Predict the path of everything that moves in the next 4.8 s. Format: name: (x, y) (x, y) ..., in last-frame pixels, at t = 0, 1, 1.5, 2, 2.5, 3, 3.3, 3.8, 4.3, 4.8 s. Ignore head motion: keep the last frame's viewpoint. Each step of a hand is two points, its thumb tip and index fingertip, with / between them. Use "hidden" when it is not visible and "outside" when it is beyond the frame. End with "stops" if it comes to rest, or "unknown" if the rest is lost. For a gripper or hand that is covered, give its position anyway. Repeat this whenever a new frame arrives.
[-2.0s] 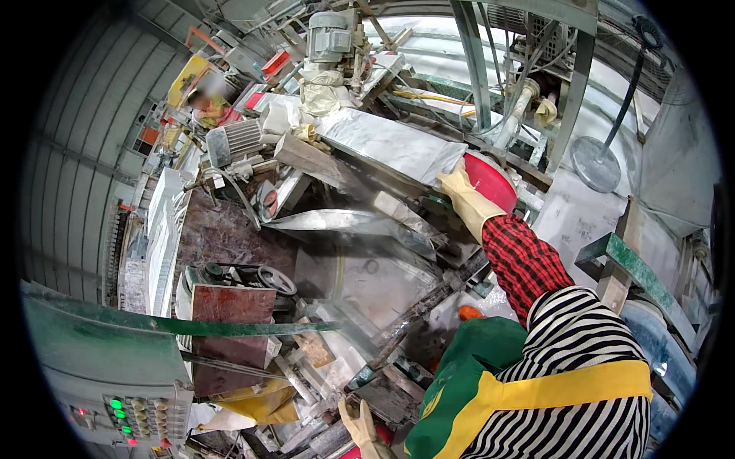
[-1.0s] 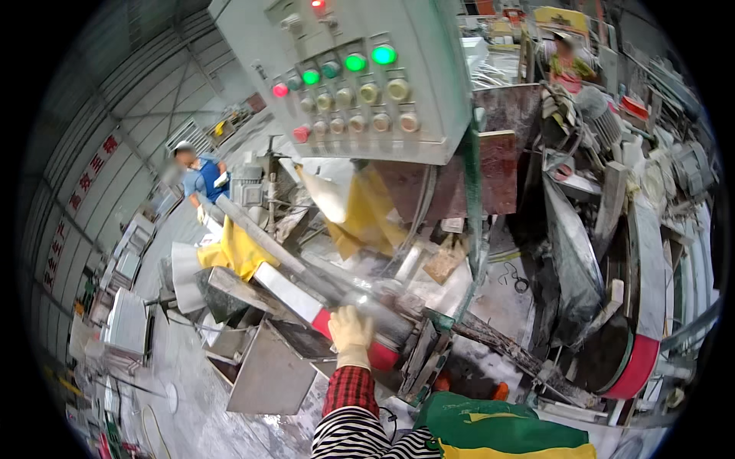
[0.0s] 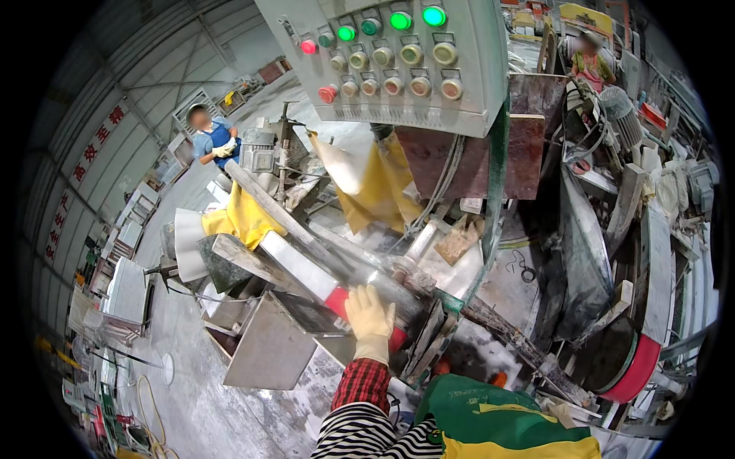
small white marble tile: hidden hidden hidden hidden (336, 297) (328, 290) (375, 311) (579, 316) (649, 332) (647, 330)
left hand: (391, 305)/(370, 286) (398, 316)/(379, 293) (402, 321)/(385, 298) (406, 325)/(391, 302) (401, 313)/(384, 294) (354, 286)/(335, 281) (387, 322)/(368, 301) (542, 370)/(569, 344) (460, 329)/(462, 300) (420, 299)/(416, 278)
right hand: (542, 401)/(542, 393) (540, 398)/(540, 390) (538, 398)/(539, 391) (536, 400)/(537, 391) (538, 399)/(538, 390) (535, 392)/(537, 382) (517, 365)/(520, 354) (574, 327)/(584, 313) (642, 332)/(653, 338) (647, 340)/(651, 336)

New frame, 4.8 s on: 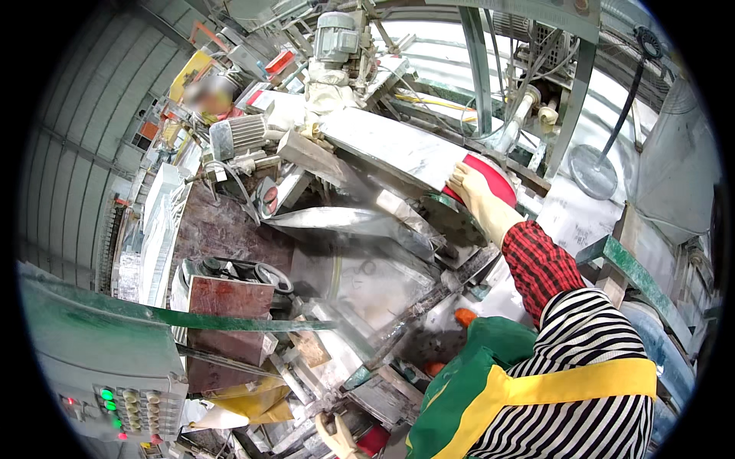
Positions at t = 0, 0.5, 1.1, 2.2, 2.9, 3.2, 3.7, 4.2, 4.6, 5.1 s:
small white marble tile: hidden hidden hidden hidden hidden outside (369, 291) (457, 164) stops
left hand: (337, 414)/(319, 410) (333, 441)/(317, 447) (340, 435)/(320, 445) (343, 437)/(322, 444) (313, 442)/(294, 451) (328, 446)/(309, 454) (401, 320)/(377, 295) (347, 399)/(326, 390) (321, 444)/(309, 444) (315, 449)/(303, 454)
right hand: (457, 170)/(457, 159) (480, 293)/(479, 288) (457, 310)/(450, 300) (462, 312)/(461, 302) (480, 295)/(474, 288) (435, 324)/(428, 314) (385, 311)/(374, 290) (455, 175)/(468, 157) (464, 168)/(468, 157) (454, 256)/(447, 248)

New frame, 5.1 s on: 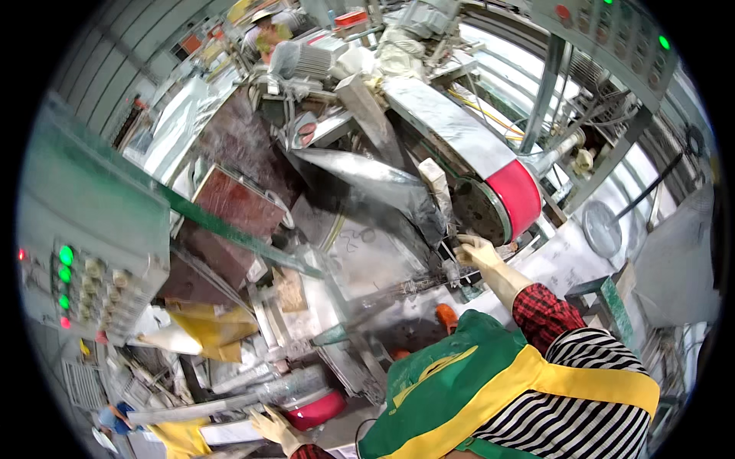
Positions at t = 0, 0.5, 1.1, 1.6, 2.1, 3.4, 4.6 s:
small white marble tile: hidden hidden hidden hidden hidden (269, 422) (500, 164)
left hand: (265, 403)/(250, 405) (269, 407)/(255, 409) (272, 406)/(258, 409) (276, 404)/(260, 407) (278, 403)/(264, 405) (288, 408)/(270, 412) (302, 387)/(283, 380)
right hand: (467, 244)/(462, 235) (499, 286)/(497, 277) (483, 282)/(478, 275) (475, 271)/(469, 262) (471, 273)/(465, 263) (453, 293)/(446, 286) (498, 171)/(511, 161)

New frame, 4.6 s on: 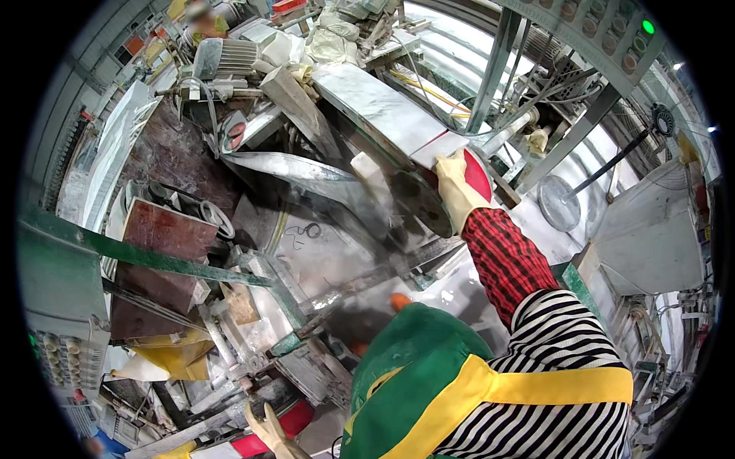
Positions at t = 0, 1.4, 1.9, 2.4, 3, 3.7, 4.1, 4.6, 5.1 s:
small white marble tile: hidden hidden hidden (245, 384) (445, 173) (440, 161) (442, 160) (442, 160) hidden
left hand: (267, 406)/(248, 400) (238, 414)/(220, 419) (241, 415)/(225, 419) (261, 389)/(239, 381) (344, 335)/(327, 305) (256, 396)/(244, 389) (235, 421)/(222, 423) (239, 422)/(241, 427) (241, 420)/(239, 426)
right hand: (438, 158)/(453, 146) (449, 259)/(443, 246) (453, 272)/(446, 267) (371, 290)/(364, 279) (433, 186)/(449, 167) (427, 169)/(446, 163) (444, 254)/(452, 231) (423, 279)/(417, 270) (438, 288)/(432, 283)

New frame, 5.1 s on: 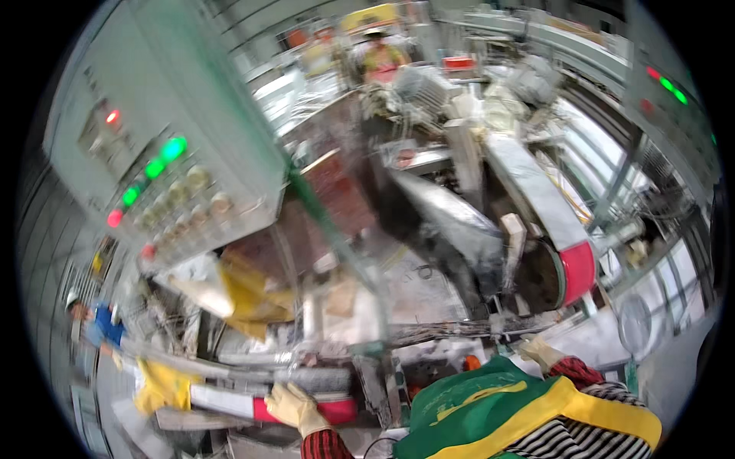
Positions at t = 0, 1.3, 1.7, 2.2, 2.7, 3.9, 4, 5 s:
small white marble tile: hidden hidden hidden hidden hidden (307, 390) (322, 368) (555, 242)
left hand: (291, 386)/(282, 390) (302, 388)/(285, 388) (307, 385)/(289, 386) (311, 390)/(292, 393) (319, 392)/(298, 391) (331, 385)/(310, 373) (345, 373)/(323, 359) (329, 383)/(317, 368)
right hand: (519, 357)/(515, 351) (517, 347)/(513, 338) (516, 354)/(511, 344) (504, 358)/(502, 348) (505, 361)/(505, 348) (458, 343)/(452, 333) (454, 339)/(448, 329) (552, 244)/(571, 247)

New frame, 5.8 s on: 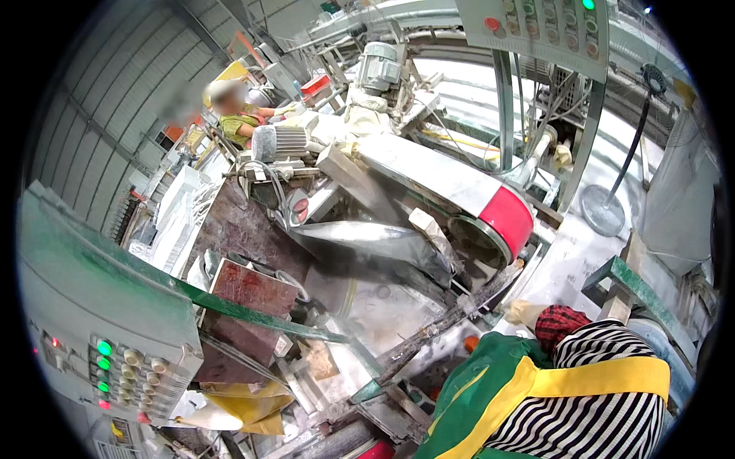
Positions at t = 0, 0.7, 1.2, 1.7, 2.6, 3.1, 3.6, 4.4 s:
small white marble tile: hidden hidden hidden hidden hidden outside outside (424, 277)
left hand: (311, 457)/outside (317, 458)/outside (318, 455)/(307, 458) (323, 455)/outside (331, 452)/(317, 458) outside outside (423, 337)/(400, 308)
right hand: (508, 315)/(503, 309) (477, 332)/(468, 325) (520, 324)/(516, 315) (488, 325)/(481, 316) (495, 319)/(488, 313) (502, 313)/(497, 303) (480, 330)/(469, 322) (429, 284)/(428, 257)

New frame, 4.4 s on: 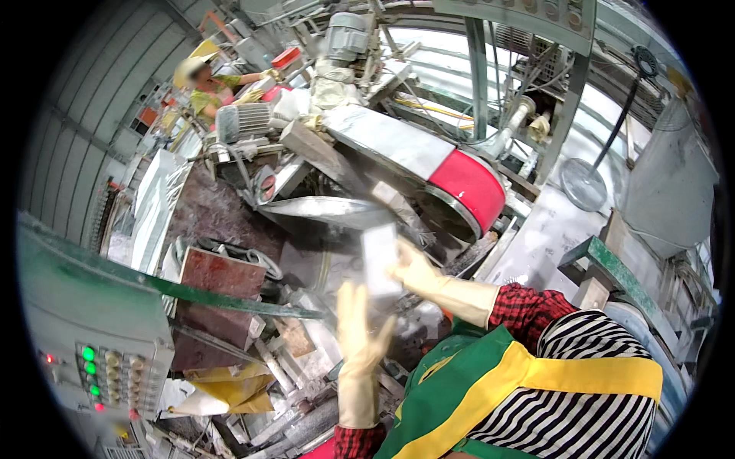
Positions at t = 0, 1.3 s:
small white marble tile: (381, 259) (446, 172)
left hand: (382, 320)/(356, 292) (291, 444)/(279, 452)
right hand: (386, 267)/(384, 238) (458, 203)/(454, 197)

